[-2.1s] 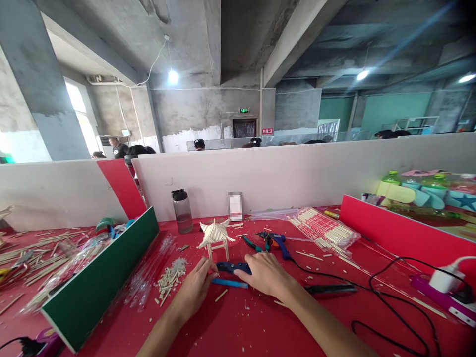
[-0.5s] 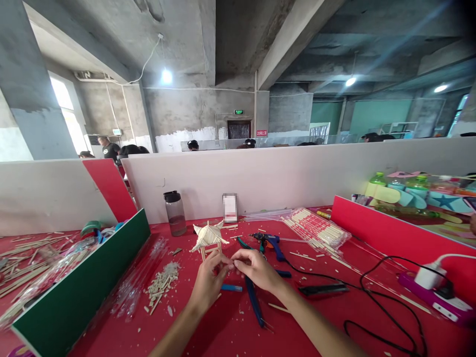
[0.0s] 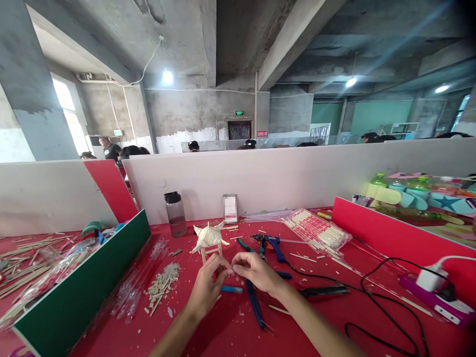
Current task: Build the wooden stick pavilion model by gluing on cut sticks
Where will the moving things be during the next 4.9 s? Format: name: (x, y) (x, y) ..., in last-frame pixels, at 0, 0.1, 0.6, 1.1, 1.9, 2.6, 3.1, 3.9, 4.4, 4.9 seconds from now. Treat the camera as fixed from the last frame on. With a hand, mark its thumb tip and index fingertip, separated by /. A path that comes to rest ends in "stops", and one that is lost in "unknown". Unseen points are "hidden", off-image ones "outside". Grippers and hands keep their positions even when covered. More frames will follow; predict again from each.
short cut wooden stick: (228, 268) (229, 269) (227, 271) (230, 273) (225, 265) (230, 267) (229, 266) (232, 270) (230, 266) (219, 260)
left hand: (229, 267)/(229, 272) (229, 269)/(229, 273) (227, 269)/(228, 275) (230, 272)/(230, 279) (225, 265)/(228, 273) (228, 268)/(228, 271) (226, 267)/(230, 269) (230, 272)/(233, 277) (231, 265)/(231, 271) (224, 259)/(221, 262)
right hand: (230, 267)/(232, 271) (230, 267)/(232, 272) (229, 268)/(231, 272) (230, 274)/(233, 277) (232, 261)/(234, 262) (231, 265)/(232, 269) (230, 265)/(230, 268) (230, 272)/(237, 276) (234, 266)/(238, 271) (234, 262)/(245, 260)

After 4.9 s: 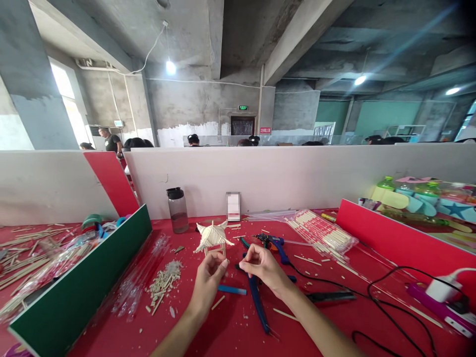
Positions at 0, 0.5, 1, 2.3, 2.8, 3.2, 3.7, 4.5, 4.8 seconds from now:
blue hot glue gun: (276, 242) (276, 242) (276, 242) (274, 240) (270, 224) (271, 219) (266, 232) (254, 244) (253, 245)
short cut wooden stick: (223, 261) (220, 258) (217, 257) (232, 265) (214, 219) (219, 219) hidden hidden hidden
left hand: (229, 260)/(225, 263) (226, 258)/(225, 259) (223, 257)/(222, 256) (236, 268)/(237, 268) (213, 220)/(216, 221) (218, 224)/(222, 224) (214, 220)/(219, 221) stops
right hand: (239, 264)/(250, 261) (241, 253)/(242, 255) (230, 248)/(228, 242) (277, 242)/(279, 244) (270, 233)/(269, 234) (271, 235)/(269, 235) (262, 235)/(257, 243) (247, 246)/(249, 250) (246, 246)/(248, 251)

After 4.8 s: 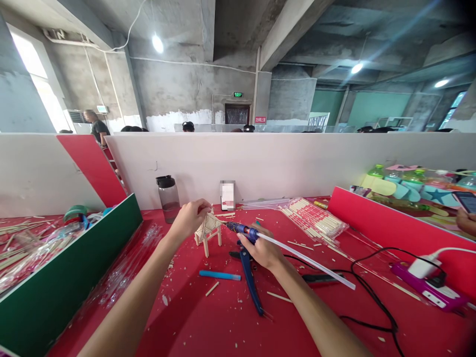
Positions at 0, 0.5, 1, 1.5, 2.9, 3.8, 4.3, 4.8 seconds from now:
blue hot glue gun: (247, 232) (246, 232) (247, 232) (245, 233) (248, 230) (279, 210) (272, 229) (272, 230)
right hand: (240, 233)/(242, 239) (239, 234)/(241, 238) (241, 233)/(245, 239) (239, 234)/(243, 240) (241, 233)/(241, 241) (270, 224)/(276, 224) (273, 236)/(276, 233) (273, 232)/(276, 230)

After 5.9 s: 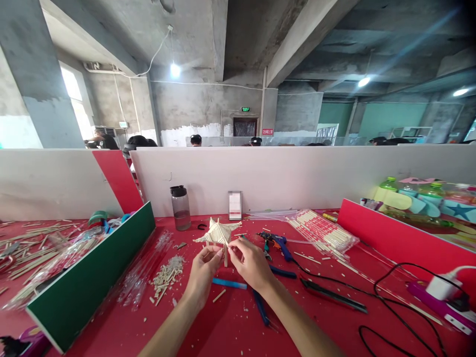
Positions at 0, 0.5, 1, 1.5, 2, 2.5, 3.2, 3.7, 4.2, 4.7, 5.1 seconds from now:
left hand: (224, 252)/(221, 252) (226, 249)/(216, 253) (226, 247)/(214, 253) (226, 246)/(216, 250) (227, 246)/(217, 249) (226, 245)/(216, 248) (225, 246)/(217, 249) (226, 245)/(217, 249) (221, 247)/(213, 250) (196, 240)/(195, 239) (206, 246)/(209, 240)
right hand: (232, 250)/(227, 249) (230, 252)/(225, 237) (231, 252)/(225, 238) (231, 251)/(225, 238) (231, 252)/(225, 239) (230, 251)/(225, 239) (230, 251)/(225, 238) (230, 251)/(225, 238) (230, 251)/(226, 238) (236, 245)/(229, 236) (234, 245)/(230, 236)

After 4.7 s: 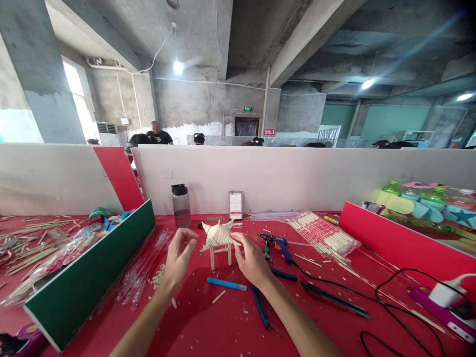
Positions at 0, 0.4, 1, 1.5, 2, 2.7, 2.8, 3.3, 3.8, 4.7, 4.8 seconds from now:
left hand: (197, 240)/(196, 238) (206, 246)/(210, 240) (207, 247)/(211, 241) (204, 248)/(209, 243) (205, 249)/(209, 243) (193, 241)/(197, 236) (184, 238)/(188, 233) (173, 265)/(174, 264) (169, 271)/(172, 270) (173, 251)/(174, 255) (173, 250)/(174, 255)
right hand: (237, 246)/(231, 236) (234, 245)/(231, 236) (232, 246)/(230, 236) (233, 245)/(231, 236) (232, 244)/(231, 236) (243, 243)/(239, 243) (244, 245)/(241, 247) (228, 265)/(225, 272) (229, 275)/(219, 274) (256, 245)/(254, 251) (259, 243)/(257, 249)

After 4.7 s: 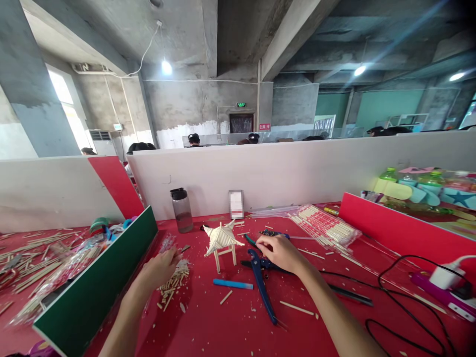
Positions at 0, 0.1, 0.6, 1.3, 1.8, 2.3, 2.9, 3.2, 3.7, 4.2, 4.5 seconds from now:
left hand: (177, 256)/(179, 260) (178, 255)/(178, 260) (174, 254)/(175, 257) (181, 252)/(178, 261) (170, 260)/(174, 261) (182, 248)/(178, 258) (176, 246)/(180, 251) (178, 249)/(174, 259) (175, 251)/(173, 254) (199, 259)/(197, 268) (214, 261)/(212, 264)
right hand: (258, 244)/(257, 250) (262, 242)/(260, 248) (262, 242)/(262, 249) (262, 243)/(263, 252) (261, 244)/(262, 252) (261, 244)/(262, 252) (260, 244)/(261, 252) (260, 244)/(261, 252) (260, 244)/(261, 252) (255, 250)/(251, 255) (244, 262)/(234, 258)

